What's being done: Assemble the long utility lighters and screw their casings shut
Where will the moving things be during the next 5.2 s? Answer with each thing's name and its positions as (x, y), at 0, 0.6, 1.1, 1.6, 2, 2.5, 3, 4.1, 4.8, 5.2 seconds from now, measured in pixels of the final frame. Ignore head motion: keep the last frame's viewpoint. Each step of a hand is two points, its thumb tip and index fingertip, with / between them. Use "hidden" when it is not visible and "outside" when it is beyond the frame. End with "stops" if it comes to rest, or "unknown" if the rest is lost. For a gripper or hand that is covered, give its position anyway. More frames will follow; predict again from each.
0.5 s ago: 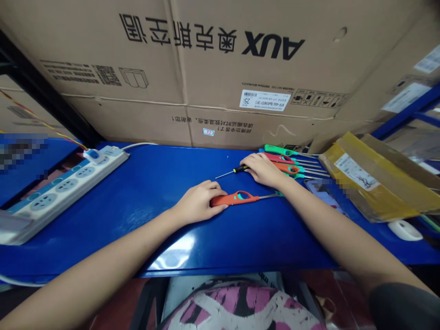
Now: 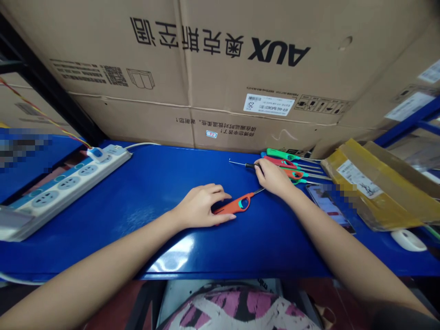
orange long utility lighter: (240, 204) (252, 215) stops
black and yellow screwdriver: (252, 166) (264, 164) (261, 180) (262, 182) (261, 184) (260, 188) (258, 189) (258, 188) (256, 188) (256, 184)
left hand: (233, 215)/(231, 200) (238, 220)/(242, 211) (230, 191)/(229, 190) (232, 194)/(229, 195) (231, 200)/(230, 201) (230, 204)/(229, 208) (228, 205)/(227, 209) (226, 202)/(226, 205) (231, 204)/(228, 206) (233, 219)/(233, 203)
right hand: (256, 167)/(254, 167) (275, 158)/(272, 162) (275, 166)/(270, 175) (275, 167)/(269, 177) (275, 167)/(270, 178) (271, 171)/(267, 181) (267, 173)/(265, 183) (266, 172)/(266, 182) (255, 179)/(254, 179) (251, 165)/(256, 176)

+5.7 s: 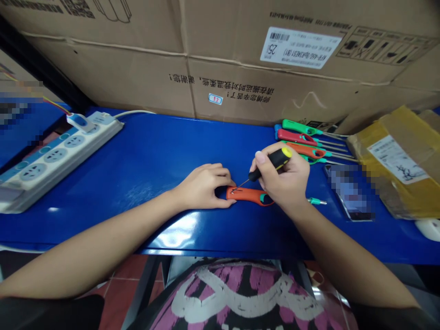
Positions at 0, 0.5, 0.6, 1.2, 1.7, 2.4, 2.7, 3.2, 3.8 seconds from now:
right hand: (255, 153)/(259, 165) (259, 153)/(261, 165) (258, 154)/(260, 166) (258, 154)/(261, 167) (252, 159)/(257, 171) (256, 160)/(260, 171) (254, 161)/(258, 172) (257, 158)/(261, 169) (237, 172)/(234, 151)

